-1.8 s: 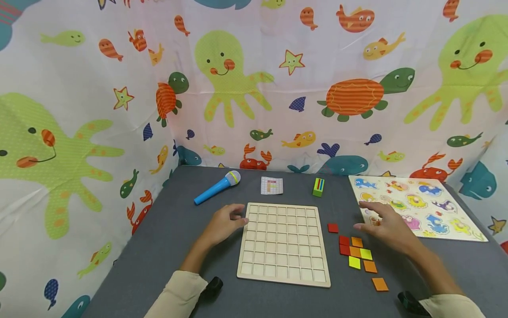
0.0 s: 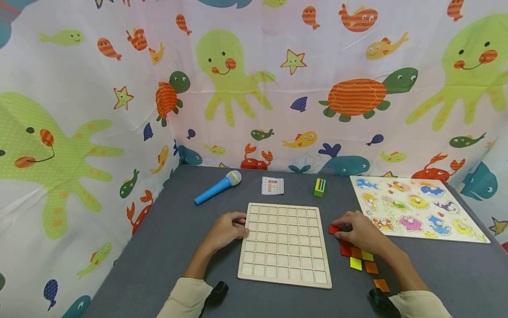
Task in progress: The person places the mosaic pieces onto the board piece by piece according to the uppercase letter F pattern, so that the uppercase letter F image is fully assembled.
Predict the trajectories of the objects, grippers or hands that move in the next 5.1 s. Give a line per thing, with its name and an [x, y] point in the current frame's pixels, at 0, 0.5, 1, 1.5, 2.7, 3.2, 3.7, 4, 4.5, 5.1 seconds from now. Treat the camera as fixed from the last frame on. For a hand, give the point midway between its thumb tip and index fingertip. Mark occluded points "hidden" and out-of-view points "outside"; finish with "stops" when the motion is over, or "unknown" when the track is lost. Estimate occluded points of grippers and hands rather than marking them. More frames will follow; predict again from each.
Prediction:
red square mosaic tile: [333, 229] [330, 228] [320, 225] [308, 225] [284, 219] [278, 219] [274, 218] stops
right hand: [333, 230] [330, 227] [320, 224] [309, 224] [285, 219] [279, 219] [275, 217] [275, 217] [275, 217] [283, 215]

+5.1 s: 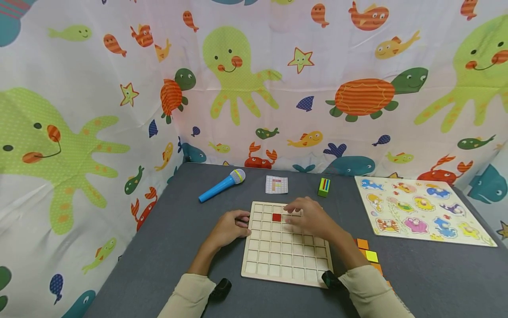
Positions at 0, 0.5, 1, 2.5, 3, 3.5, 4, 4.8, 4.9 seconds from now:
red square mosaic tile: hidden hidden hidden [349, 239] [350, 237] [351, 237] [344, 234] [325, 227] [323, 227]
right hand: [287, 215] [306, 217] [326, 225] [347, 235] [348, 237] [350, 238] [342, 235] [325, 228] [323, 227]

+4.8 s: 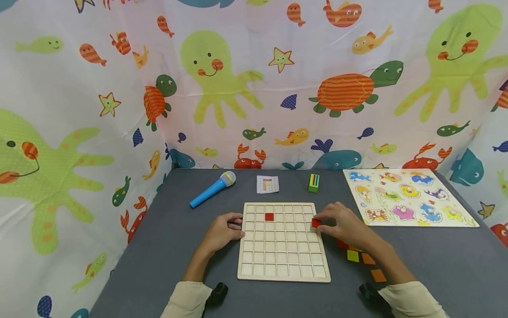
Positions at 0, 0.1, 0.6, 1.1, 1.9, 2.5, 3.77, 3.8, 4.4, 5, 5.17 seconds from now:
red square mosaic tile: [316, 223] [314, 222] [301, 222] [292, 219] [283, 215] [280, 216] stops
right hand: [316, 223] [314, 223] [301, 221] [293, 219] [285, 215] [281, 215] [287, 214] [288, 214] [311, 219] [333, 228] [336, 231]

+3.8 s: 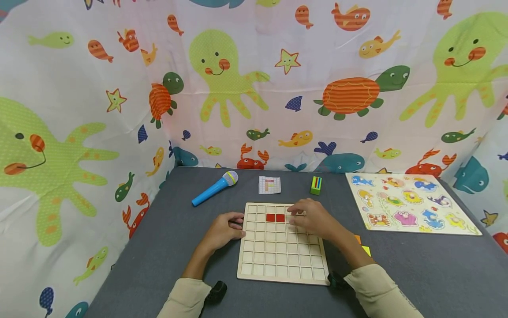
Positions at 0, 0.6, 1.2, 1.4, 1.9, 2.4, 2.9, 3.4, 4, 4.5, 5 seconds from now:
red square mosaic tile: [343, 248] [343, 248] [343, 248] [343, 248] [343, 248] [343, 247] [343, 246] [340, 244] [329, 239] [319, 233] [307, 228]
right hand: [290, 215] [313, 221] [335, 231] [337, 234] [341, 242] [341, 246] [341, 247] [338, 245] [328, 238] [318, 232] [307, 228]

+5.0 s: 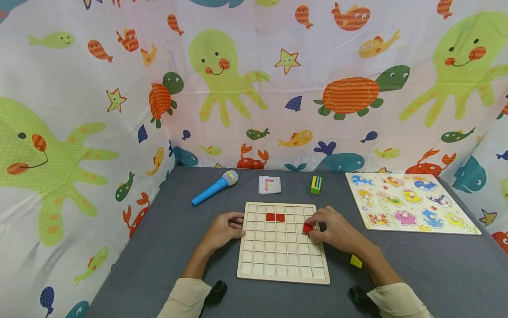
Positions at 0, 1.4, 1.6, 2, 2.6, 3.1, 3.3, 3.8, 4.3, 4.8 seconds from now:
red square mosaic tile: [307, 228] [291, 218] stops
right hand: [307, 228] [292, 217] [291, 217] [291, 216] [293, 217] [307, 219] [314, 221] [334, 226] [345, 231] [347, 232]

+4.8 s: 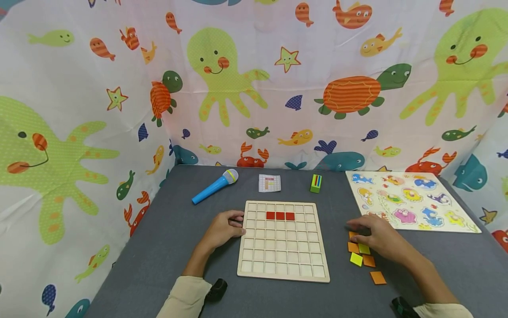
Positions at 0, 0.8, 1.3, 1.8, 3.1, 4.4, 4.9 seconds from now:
orange square mosaic tile: [352, 236] [354, 235] [354, 234] [343, 231] [301, 229] [279, 225] [274, 223]
right hand: [347, 230] [352, 233] [351, 235] [341, 232] [300, 229] [280, 225] [274, 222]

